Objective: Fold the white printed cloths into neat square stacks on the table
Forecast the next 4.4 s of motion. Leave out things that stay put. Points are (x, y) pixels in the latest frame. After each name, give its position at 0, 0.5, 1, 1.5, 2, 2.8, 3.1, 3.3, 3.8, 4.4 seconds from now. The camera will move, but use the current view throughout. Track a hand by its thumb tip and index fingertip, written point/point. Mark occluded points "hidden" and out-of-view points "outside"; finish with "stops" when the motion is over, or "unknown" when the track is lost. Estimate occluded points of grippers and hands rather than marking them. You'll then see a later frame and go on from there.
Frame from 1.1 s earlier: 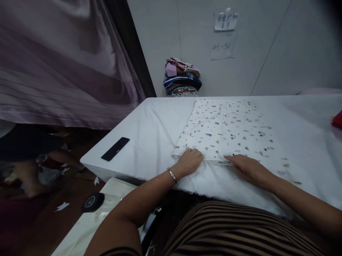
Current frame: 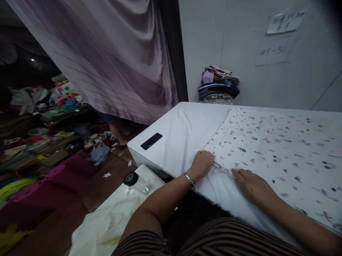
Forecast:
white printed cloth: (275, 151) (275, 151) (272, 149) (269, 147) (268, 146) (267, 144) stops
left hand: (210, 160)/(212, 161) (196, 157)/(198, 152) (200, 156)/(198, 152) (203, 155)/(200, 152) (202, 155)/(202, 153) (197, 155)/(197, 157) (196, 156)/(197, 159) (196, 155)/(197, 159) (199, 157)/(196, 159) (200, 156)/(198, 154)
right hand: (243, 180)/(231, 172) (231, 173)/(225, 172) (212, 167)/(210, 165) (205, 156)/(205, 159) (207, 154)/(207, 157) (206, 155)/(206, 158) (204, 157)/(203, 160) (201, 160)/(201, 159) (203, 156)/(204, 158) (203, 157)/(201, 157)

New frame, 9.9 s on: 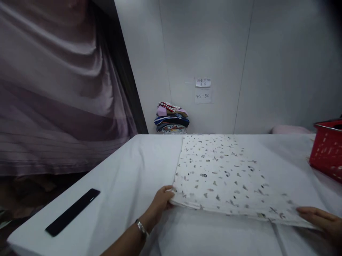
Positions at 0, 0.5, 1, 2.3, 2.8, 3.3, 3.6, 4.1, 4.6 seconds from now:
white printed cloth: (219, 171) (223, 183) (215, 184) (209, 173) stops
left hand: (174, 191)/(173, 185) (167, 221)/(167, 202) (167, 227)/(166, 207) (182, 167)/(180, 167) (179, 169)/(182, 168) (181, 166)/(180, 166) (180, 164)/(181, 166) stops

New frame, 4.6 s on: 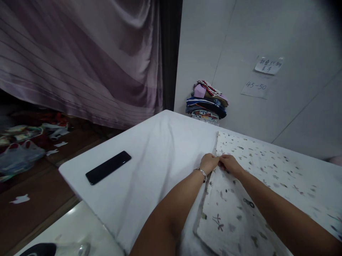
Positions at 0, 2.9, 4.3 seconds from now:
white printed cloth: (260, 189) (261, 190) (253, 187)
left hand: (217, 159)/(216, 161) (215, 156)/(212, 153) (217, 153)/(214, 151)
right hand: (218, 158)/(219, 163) (221, 158)/(222, 160) (318, 221)/(318, 210)

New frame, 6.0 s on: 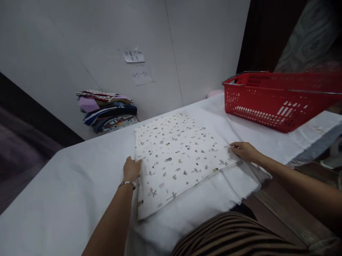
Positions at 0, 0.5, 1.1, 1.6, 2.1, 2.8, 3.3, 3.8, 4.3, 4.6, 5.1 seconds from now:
right hand: (231, 148)/(229, 147) (234, 155)/(241, 160) (234, 161)/(243, 164) (235, 160)/(244, 164) (232, 165)/(230, 164) (226, 166)/(224, 170) (223, 170)/(219, 170) (228, 170)/(222, 171) (228, 171)/(220, 171) (231, 174)/(221, 173) (209, 187)/(198, 187)

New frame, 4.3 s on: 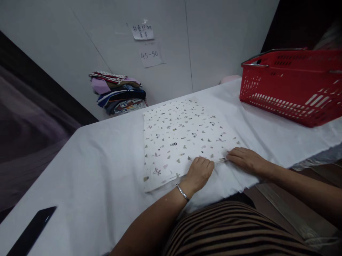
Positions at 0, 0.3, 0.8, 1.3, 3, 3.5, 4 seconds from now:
left hand: (210, 167)/(211, 169) (208, 171)/(209, 171) (186, 180)/(187, 179) (154, 191)/(158, 184) (142, 138)/(140, 140) (143, 131)/(141, 134) (143, 126)/(142, 129)
right hand: (233, 160)/(224, 159) (236, 164)/(226, 162) (212, 173)/(201, 172) (184, 180)/(178, 180) unknown

